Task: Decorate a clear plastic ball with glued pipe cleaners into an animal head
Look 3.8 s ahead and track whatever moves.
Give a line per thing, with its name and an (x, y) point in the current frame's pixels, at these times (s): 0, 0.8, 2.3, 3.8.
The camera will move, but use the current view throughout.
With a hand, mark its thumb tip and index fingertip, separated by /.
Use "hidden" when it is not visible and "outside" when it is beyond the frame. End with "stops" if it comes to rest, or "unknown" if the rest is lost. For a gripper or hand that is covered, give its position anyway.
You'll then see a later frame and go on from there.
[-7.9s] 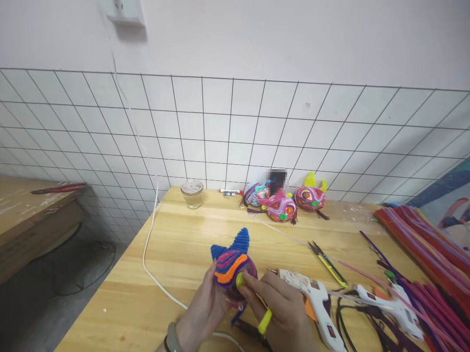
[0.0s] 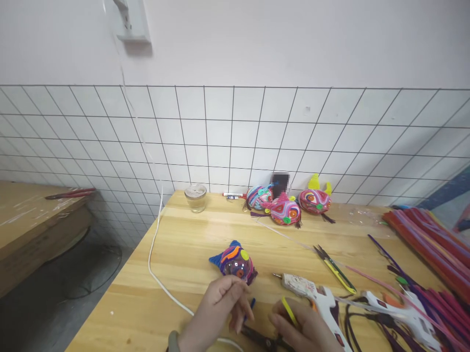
yellow pipe cleaner: (289, 311) (288, 311) (250, 262) (247, 291)
left hand: (247, 283)/(249, 297) (251, 288)/(250, 306) (223, 260)/(223, 264) (235, 281)/(229, 242)
right hand: (265, 319)/(276, 327) (260, 304)/(264, 325) (236, 276)/(236, 255) (259, 298)/(254, 301)

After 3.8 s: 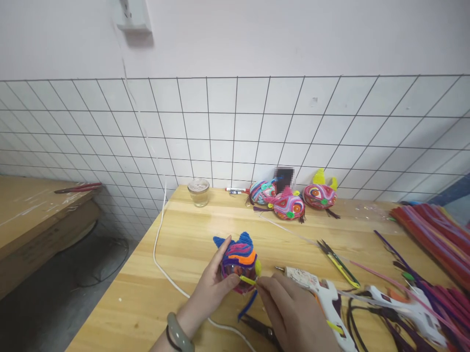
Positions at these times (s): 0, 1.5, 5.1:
plastic ball decorated with pipe cleaners and blue ears: (239, 264) (234, 257) (226, 251)
yellow pipe cleaner: (250, 282) (256, 292) (245, 321)
left hand: (237, 272)/(231, 235) (232, 256)/(227, 237) (228, 254)/(215, 231)
right hand: (261, 289)/(256, 292) (266, 296)/(262, 307) (332, 307)/(339, 331)

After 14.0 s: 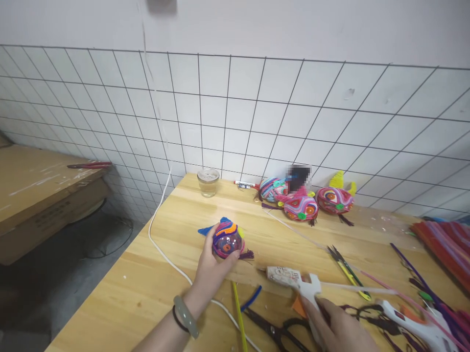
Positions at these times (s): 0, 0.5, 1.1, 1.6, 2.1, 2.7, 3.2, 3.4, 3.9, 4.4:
plastic ball decorated with pipe cleaners and blue ears: (227, 241) (225, 239) (233, 244) (249, 263) (254, 279) (253, 280) (250, 279) (250, 279) (250, 279) (250, 275)
yellow pipe cleaner: (239, 315) (239, 315) (252, 298) (271, 289) (280, 294) (269, 289) (266, 289) (265, 289) (264, 287) (262, 283)
white hot glue gun with orange trigger and worn label: (305, 286) (320, 335) stops
left hand: (238, 249)/(221, 225) (236, 248)/(219, 224) (243, 256)/(227, 227) (257, 285)/(240, 234) (259, 309)/(251, 246) (258, 314)/(253, 247) (258, 300)/(250, 246) (259, 298)/(251, 245) (257, 294)/(252, 246) (255, 290)/(251, 246)
right hand: (304, 301)/(312, 322) (246, 320)/(242, 327) (259, 315)/(249, 308) (284, 297)/(278, 303) (291, 287)/(290, 301) (275, 278)/(272, 291) (278, 281)/(268, 289) (277, 283)/(265, 289) (284, 281)/(272, 293) (274, 276)/(268, 285)

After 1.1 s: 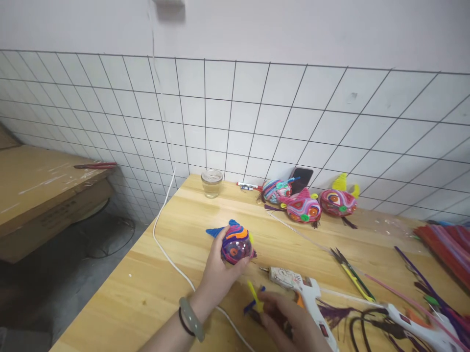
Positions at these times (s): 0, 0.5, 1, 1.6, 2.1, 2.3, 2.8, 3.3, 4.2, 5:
plastic ball decorated with pipe cleaners and blue ears: (236, 244) (253, 262) (258, 279) (257, 280) (254, 279) (254, 278) (254, 278) (253, 274) stops
yellow pipe cleaner: (256, 297) (276, 288) (285, 293) (273, 288) (271, 288) (270, 288) (268, 286) (266, 282) stops
left hand: (247, 256)/(230, 227) (261, 285)/(244, 234) (263, 308)/(255, 247) (262, 313)/(256, 247) (263, 299)/(254, 246) (263, 297)/(255, 245) (262, 294)/(255, 247) (259, 289)/(254, 246) (260, 280)/(251, 243) (260, 285)/(252, 244)
right hand: (264, 315)/(253, 308) (288, 296)/(282, 302) (295, 286)/(294, 300) (280, 277)/(276, 290) (282, 280)/(273, 288) (281, 283)/(270, 288) (288, 281)/(277, 292) (278, 276)/(272, 285) (271, 279)/(267, 277) (275, 273)/(275, 284)

